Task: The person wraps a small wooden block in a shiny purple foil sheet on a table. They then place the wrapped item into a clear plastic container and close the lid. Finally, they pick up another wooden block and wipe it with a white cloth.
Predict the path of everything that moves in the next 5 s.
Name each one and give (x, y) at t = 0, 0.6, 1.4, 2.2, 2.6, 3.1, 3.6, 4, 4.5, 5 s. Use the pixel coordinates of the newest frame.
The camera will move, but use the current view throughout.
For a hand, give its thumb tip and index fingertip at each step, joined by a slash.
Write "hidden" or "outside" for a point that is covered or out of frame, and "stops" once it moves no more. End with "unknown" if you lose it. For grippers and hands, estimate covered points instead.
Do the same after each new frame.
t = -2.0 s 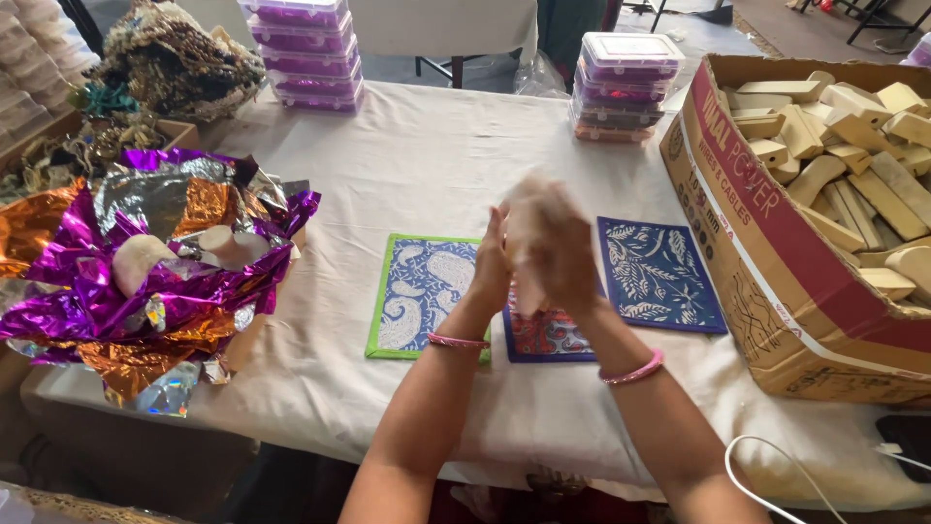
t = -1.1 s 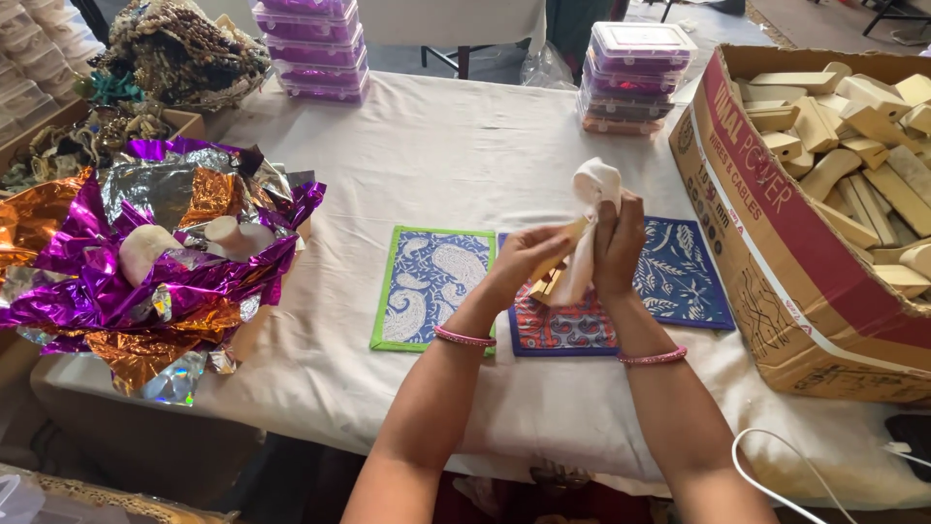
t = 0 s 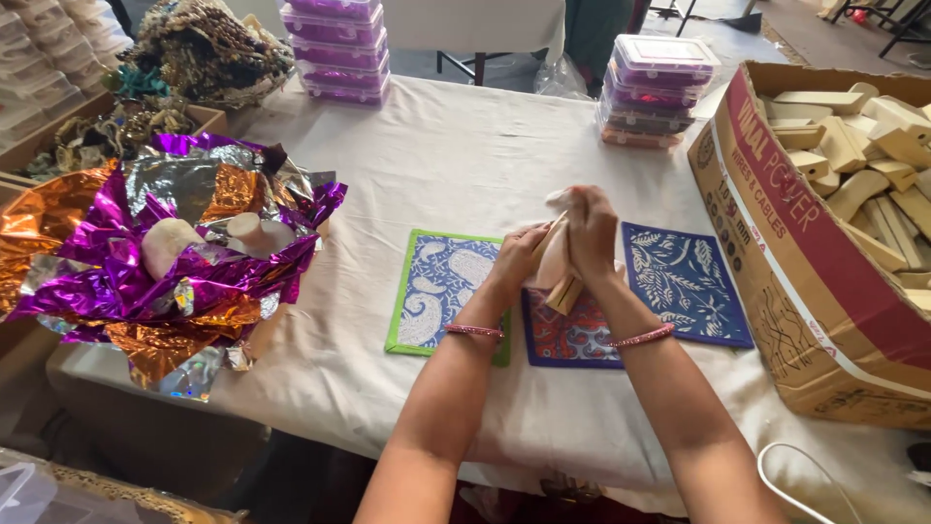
white cloth: (557, 240) (554, 258) (593, 249) (577, 208) (490, 228) (494, 229) (533, 205) (573, 200) (512, 263) (521, 279)
small wooden block: (553, 230) (542, 246) (536, 249) hidden hidden hidden hidden (526, 248) stops
small wooden block: (564, 293) hidden hidden (551, 271) (508, 206) (514, 209) (523, 258) (540, 269) (494, 208) (504, 210)
left hand: (539, 226)/(554, 221) (529, 222)/(544, 212) (573, 270)/(569, 257) (534, 215)/(560, 231) (464, 204)/(517, 193) (464, 205)/(522, 196) (493, 208)/(542, 211) (542, 224)/(562, 216) (489, 203)/(493, 184) (499, 208)/(504, 192)
right hand: (565, 198)/(560, 198) (565, 215)/(567, 189) (595, 228)/(601, 220) (559, 225)/(565, 201) (515, 252)/(505, 226) (513, 252)/(505, 229) (539, 236)/(535, 209) (559, 225)/(561, 207) (508, 250)/(516, 233) (523, 242)/(520, 243)

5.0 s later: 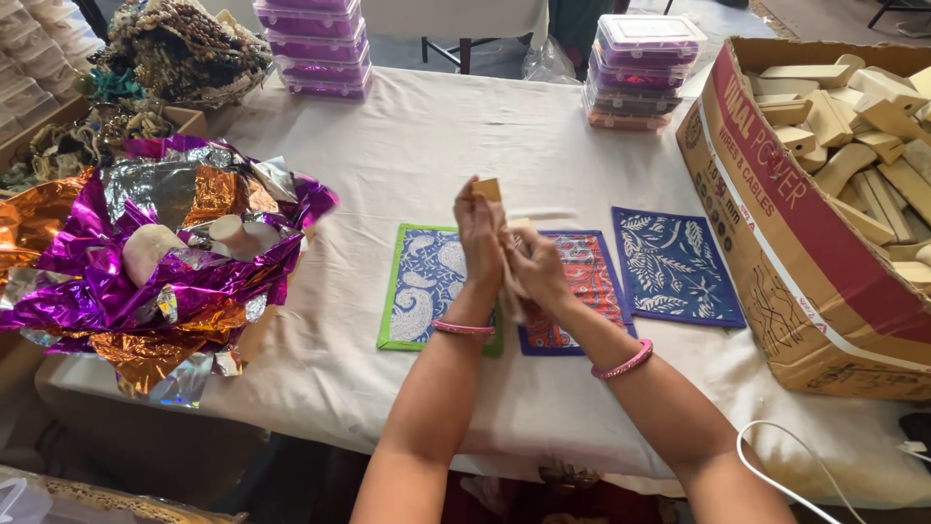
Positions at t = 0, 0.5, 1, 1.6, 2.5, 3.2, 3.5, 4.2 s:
white cloth: (509, 269) (520, 275) (515, 254) (554, 252) (528, 277) (525, 225) (545, 224) (549, 198)
small wooden block: (489, 201) (486, 208) (523, 193) (562, 200) (504, 213) (523, 247) (531, 263) (535, 255)
left hand: (484, 198)/(489, 183) (488, 197)/(465, 175) (517, 205)/(527, 191) (538, 231)/(526, 205) (525, 205)/(517, 211) (516, 215)/(526, 203) (537, 222)/(552, 209) (530, 215)/(547, 202)
right hand: (509, 233)/(507, 233) (510, 236)/(505, 229) (531, 212)/(526, 215) (565, 202)/(569, 202) (546, 209)/(527, 205) (530, 220)/(540, 189) (538, 217)/(536, 191) (543, 222)/(537, 199)

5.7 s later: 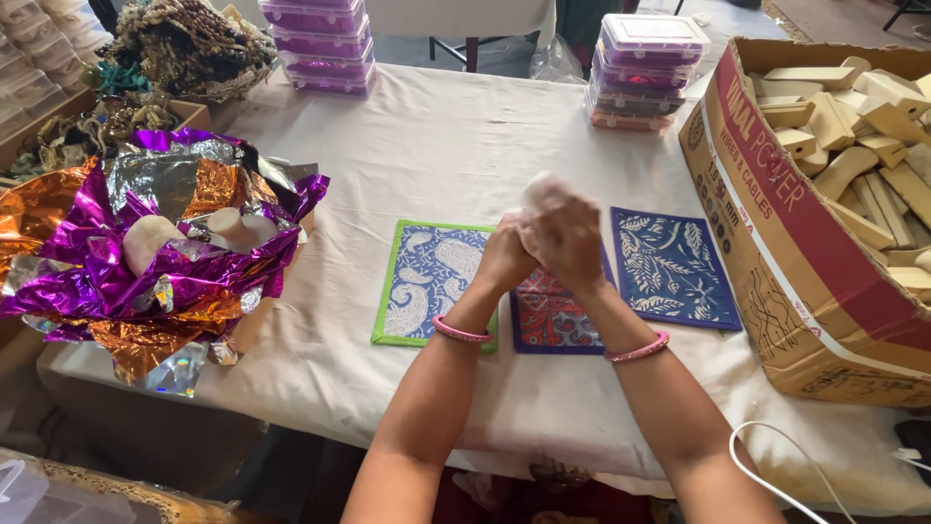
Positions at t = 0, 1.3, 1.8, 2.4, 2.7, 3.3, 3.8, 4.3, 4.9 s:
white cloth: (543, 196) (547, 263) (532, 214) (533, 229) (518, 242) (501, 241) (496, 235) (549, 232) (499, 254)
small wooden block: hidden (539, 225) (521, 198) (512, 202) (496, 203) (485, 201) (477, 203) (536, 211) (478, 209)
small wooden block: hidden (498, 211) (508, 224) (497, 210) (482, 209) (478, 206) (469, 206) (529, 212) (469, 213)
left hand: (544, 241)/(538, 227) (513, 223)/(478, 192) (515, 204)/(519, 202) (510, 211)/(484, 184) (503, 204)/(474, 186) (469, 196)/(481, 189) (470, 203)/(497, 202) (526, 213)/(544, 202) (462, 200)/(462, 187)
right hand: (551, 211)/(549, 189) (543, 246)/(551, 208) (536, 231)/(538, 194) (522, 237)/(529, 210) (512, 255)/(512, 235) (506, 259)/(500, 232) (500, 247)/(501, 207) (540, 225)/(550, 194) (507, 251)/(499, 228)

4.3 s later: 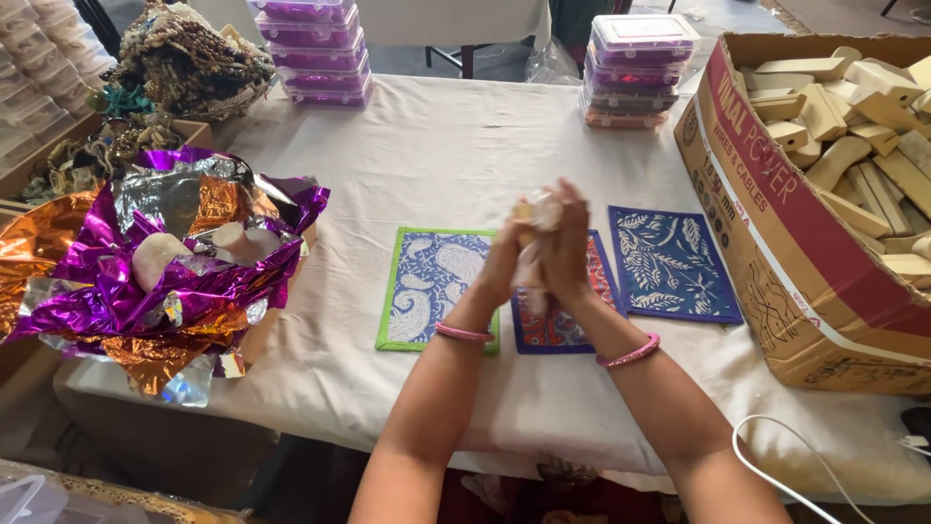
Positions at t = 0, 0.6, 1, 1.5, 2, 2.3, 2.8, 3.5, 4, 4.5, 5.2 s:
white cloth: (540, 233) (491, 256) (561, 231) (502, 220) (554, 207) (509, 198) (552, 201) (559, 185) (572, 181) (530, 246) (525, 200)
small wooden block: (527, 213) (470, 213) (531, 207) (527, 192) (541, 251) (543, 234) (545, 205) (537, 239) (546, 225) (509, 225) (521, 237)
small wooden block: (519, 214) (461, 217) (524, 214) (520, 192) (535, 259) (536, 240) (537, 207) (531, 245) (540, 228) (501, 228) (515, 241)
left hand: (516, 215)/(534, 203) (454, 205)/(453, 192) (532, 220)/(513, 178) (501, 217)/(528, 198) (542, 222)/(549, 205) (524, 218)/(541, 198) (535, 219)/(541, 195) (532, 223)/(548, 207) (548, 234)/(530, 196) (519, 215)/(495, 197) (519, 209)/(532, 189)
right hand: (530, 226)/(538, 195) (498, 253)/(490, 231) (536, 242)/(544, 217) (490, 247)/(484, 216) (579, 193)/(556, 197) (505, 229)/(510, 193) (559, 209)/(555, 202) (558, 203)/(552, 189) (564, 200)/(561, 185) (524, 226)/(535, 228) (526, 212)/(538, 179)

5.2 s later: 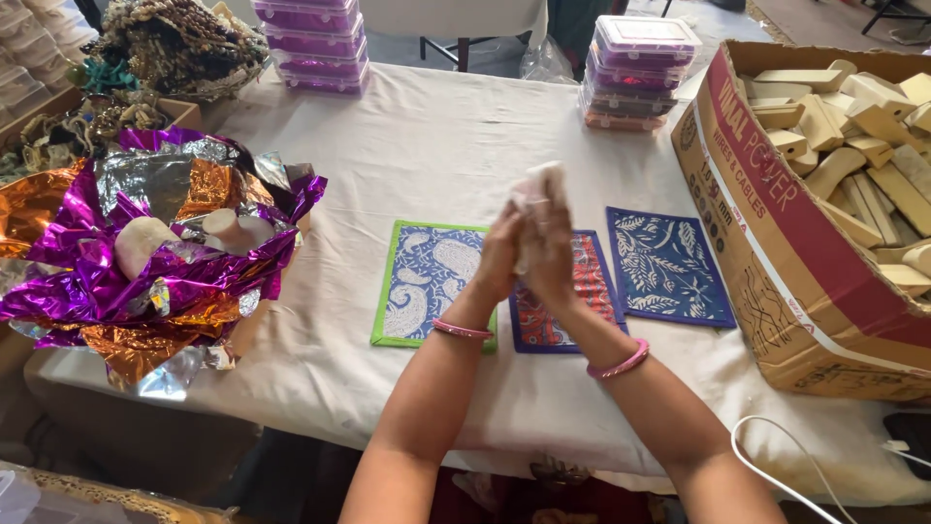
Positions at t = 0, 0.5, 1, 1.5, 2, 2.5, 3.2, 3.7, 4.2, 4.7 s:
white cloth: (532, 201) (538, 204) (532, 215) (535, 212) (543, 219) (564, 225) (563, 242) (571, 252) (552, 187) (498, 208)
small wooden block: (526, 239) (534, 248) (525, 222) (529, 234) (533, 245) (535, 242) (538, 239) (549, 237) (538, 231) (536, 188)
small wooden block: (519, 242) (529, 252) (520, 227) (526, 239) (530, 249) (533, 248) (538, 248) (546, 246) (535, 235) (525, 186)
left hand: (526, 210)/(538, 190) (528, 214)/(537, 188) (509, 205)/(504, 191) (532, 259)/(526, 225) (519, 264)/(519, 188) (521, 261)/(508, 187) (527, 260)/(515, 186) (540, 263)/(545, 205) (529, 231)/(541, 221) (501, 213)/(525, 201)
right hand: (534, 213)/(546, 180) (537, 209)/(537, 187) (527, 237)/(533, 205) (538, 224)/(544, 222) (542, 223)/(544, 218) (536, 224)/(539, 215) (553, 218)/(566, 212) (578, 213)/(578, 218) (517, 231)/(532, 195) (508, 232)/(507, 199)

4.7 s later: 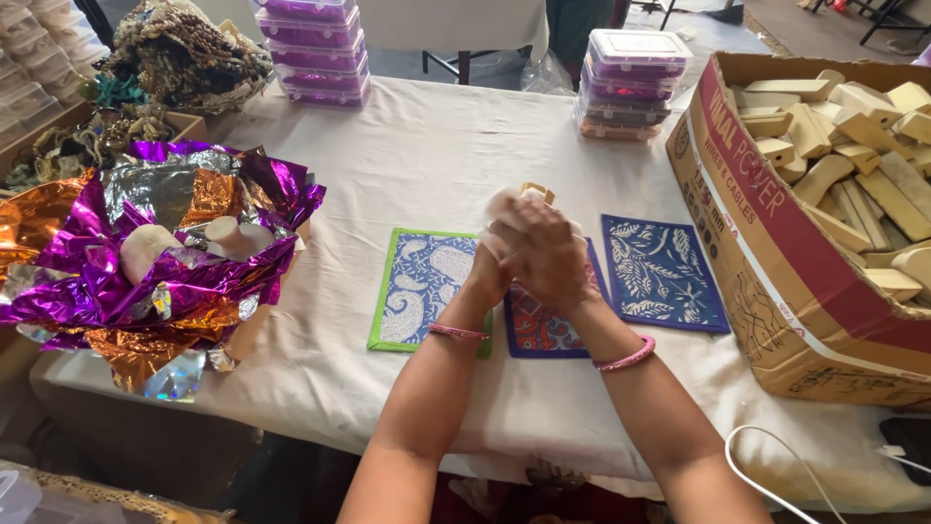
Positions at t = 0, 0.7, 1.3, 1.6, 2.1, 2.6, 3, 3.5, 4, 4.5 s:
white cloth: (505, 215) (553, 207) (549, 201) (513, 211) (530, 209) (584, 210) (564, 255) (521, 201) (558, 232) (491, 210)
small wooden block: (541, 195) (540, 252) (533, 247) (526, 187) (508, 188) (562, 235) (535, 236) (542, 239) (549, 242) (515, 192)
small wooden block: (531, 194) (534, 256) (527, 251) (518, 187) (500, 189) (558, 240) (530, 245) (537, 246) (544, 248) (505, 192)
left hand: (507, 220)/(530, 208) (530, 226)/(545, 221) (525, 224)/(543, 221) (494, 211)/(527, 210) (502, 212)/(517, 198) (561, 249)/(562, 222) (539, 253)/(521, 226) (508, 215)/(529, 203) (561, 243)/(553, 207) (490, 216)/(510, 199)
right hand: (515, 238)/(514, 207) (552, 219)/(549, 202) (543, 224)/(541, 208) (504, 246)/(505, 208) (515, 231)/(510, 211) (600, 197)/(592, 194) (557, 221)/(565, 226) (509, 232)/(519, 199) (556, 208)/(559, 198) (481, 268)/(484, 217)

